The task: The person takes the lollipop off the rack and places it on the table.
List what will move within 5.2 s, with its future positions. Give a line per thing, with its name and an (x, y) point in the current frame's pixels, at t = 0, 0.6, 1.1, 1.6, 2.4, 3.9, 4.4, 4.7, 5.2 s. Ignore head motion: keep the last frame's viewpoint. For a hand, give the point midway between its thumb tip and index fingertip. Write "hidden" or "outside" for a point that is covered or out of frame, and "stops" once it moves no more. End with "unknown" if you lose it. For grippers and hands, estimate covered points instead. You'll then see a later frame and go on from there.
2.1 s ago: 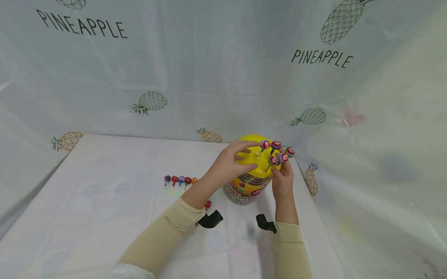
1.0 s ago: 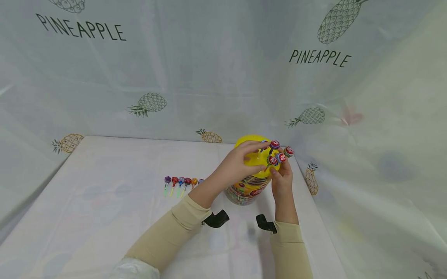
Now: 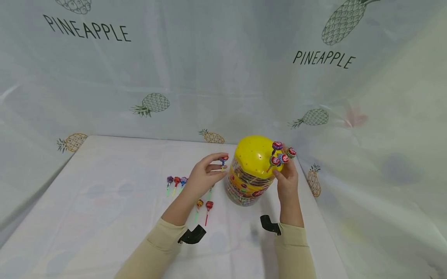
blue lollipop with yellow stick: (223, 160) (204, 179) (191, 190) (187, 202) (190, 202) hidden hidden hidden hidden
left hand: (228, 165) (207, 183) (191, 194) (188, 205) (191, 206) (241, 160) (264, 151) (275, 150) (283, 153)

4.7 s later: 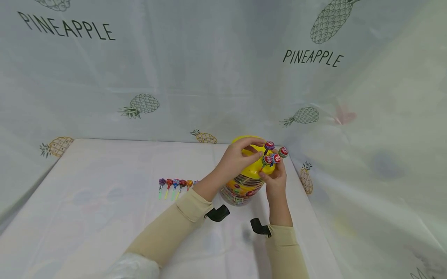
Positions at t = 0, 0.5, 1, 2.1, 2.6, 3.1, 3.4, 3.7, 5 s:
purple lollipop with yellow stick: (270, 146) (270, 147) (270, 144) (213, 163) (187, 171) (172, 182) (168, 191) (170, 199) (174, 204)
left hand: (266, 149) (275, 152) (274, 148) (215, 166) (189, 174) (173, 186) (167, 195) (169, 203) (174, 209)

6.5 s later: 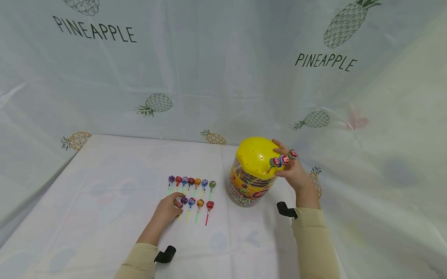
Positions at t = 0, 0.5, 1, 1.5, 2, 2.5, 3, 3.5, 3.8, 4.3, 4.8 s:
green lollipop with red stick: (274, 163) (274, 163) (274, 163) (274, 163) (274, 163) (274, 163) (251, 145) (251, 144) (244, 140) (224, 150) (201, 171)
left hand: (182, 206) (183, 206) (183, 206) (186, 198) (215, 169) (246, 156) (257, 154) (258, 153) (249, 146) (229, 155) (204, 175)
right hand: (275, 161) (273, 160) (270, 156) (268, 156) (264, 160) stops

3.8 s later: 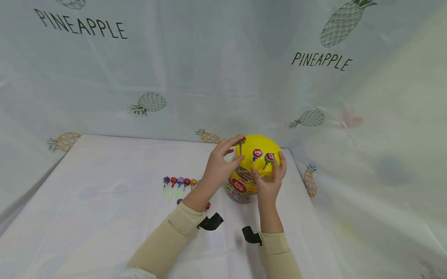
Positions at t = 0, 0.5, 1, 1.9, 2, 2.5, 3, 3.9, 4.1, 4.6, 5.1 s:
green lollipop with red stick: (242, 141) (222, 152) (198, 173) (172, 196) (171, 199) (171, 201) (172, 202) stops
left hand: (246, 147) (226, 155) (200, 177) (172, 201) (170, 202) (170, 206) (171, 207) (171, 208) (170, 207) (173, 207) (174, 205)

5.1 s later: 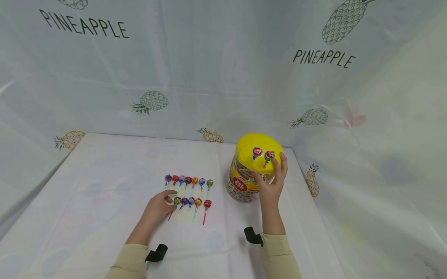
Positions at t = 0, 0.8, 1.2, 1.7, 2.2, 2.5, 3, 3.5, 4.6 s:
left hand: (175, 203) (183, 203) (182, 200) (191, 200) (190, 203) (190, 203) (187, 201) (216, 173) (260, 166)

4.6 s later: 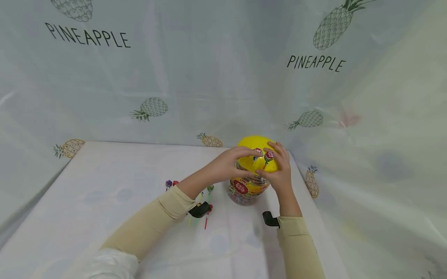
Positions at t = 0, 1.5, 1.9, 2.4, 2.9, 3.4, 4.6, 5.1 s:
blue lollipop with yellow stick: (258, 153) (258, 154) (247, 151) (219, 171) (193, 186) (169, 191) (168, 204) (169, 204)
left hand: (260, 166) (264, 158) (254, 157) (223, 175) (195, 190) (169, 195) (167, 208) (167, 209)

